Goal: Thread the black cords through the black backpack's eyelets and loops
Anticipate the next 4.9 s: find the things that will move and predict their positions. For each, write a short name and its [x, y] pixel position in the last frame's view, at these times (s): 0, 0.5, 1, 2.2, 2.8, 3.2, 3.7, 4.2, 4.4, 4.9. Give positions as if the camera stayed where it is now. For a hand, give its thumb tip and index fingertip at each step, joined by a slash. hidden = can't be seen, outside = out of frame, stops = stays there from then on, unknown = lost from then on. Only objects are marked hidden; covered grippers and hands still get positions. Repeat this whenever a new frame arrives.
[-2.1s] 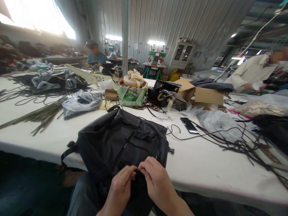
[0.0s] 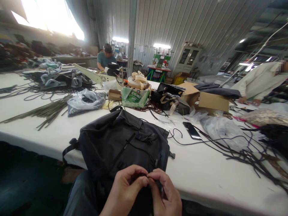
black cord: [147, 176] [151, 178] [160, 179] [183, 173] [183, 174] [183, 173] [182, 174] [182, 174] [183, 174] [187, 172]
left hand: [147, 178]/[148, 177] [152, 178]/[156, 184] [161, 182]/[163, 190] [177, 173]/[179, 180] [177, 174]/[179, 181] [177, 174]/[178, 180] [176, 174]/[177, 179] [178, 173]/[179, 180] [181, 173]/[183, 182] [186, 172]/[192, 179]

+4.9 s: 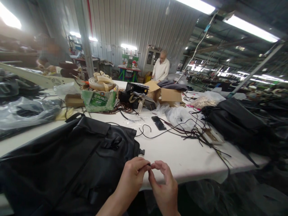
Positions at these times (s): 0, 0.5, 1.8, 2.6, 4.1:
black cord: [149, 166] [143, 168] [138, 164] [142, 166] [101, 154]
small thin metal cord tip: hidden hidden [148, 159] hidden [145, 171]
left hand: [148, 165]/[153, 171] [141, 166]/[145, 172] [139, 165]/[142, 167] [138, 167]/[144, 174] [102, 146]/[104, 146]
right hand: [152, 169]/[155, 163] [147, 171]/[147, 170] [151, 160]/[148, 155] [148, 165]/[144, 168] [99, 163]/[93, 168]

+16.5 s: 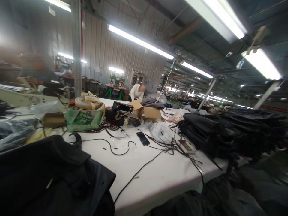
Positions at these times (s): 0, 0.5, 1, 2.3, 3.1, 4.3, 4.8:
black backpack: hidden [48, 187] outside outside outside [19, 204] [19, 215]
black cord: [137, 173] [137, 173] [137, 173] [131, 174] [126, 182] hidden [161, 188]

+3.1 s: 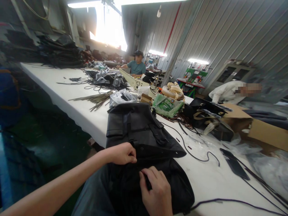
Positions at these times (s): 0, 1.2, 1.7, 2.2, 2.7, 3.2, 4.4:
black backpack: [142, 155] [143, 141] [141, 146] [138, 151] [142, 148] [145, 146] [142, 147]
black cord: [216, 200] hidden outside outside [190, 187] [177, 163] [179, 166]
right hand: [144, 173]/[141, 175] [154, 185]/[156, 182] outside outside/[255, 198] [207, 178]/[201, 173] [187, 165]/[169, 151] [193, 167]/[186, 172]

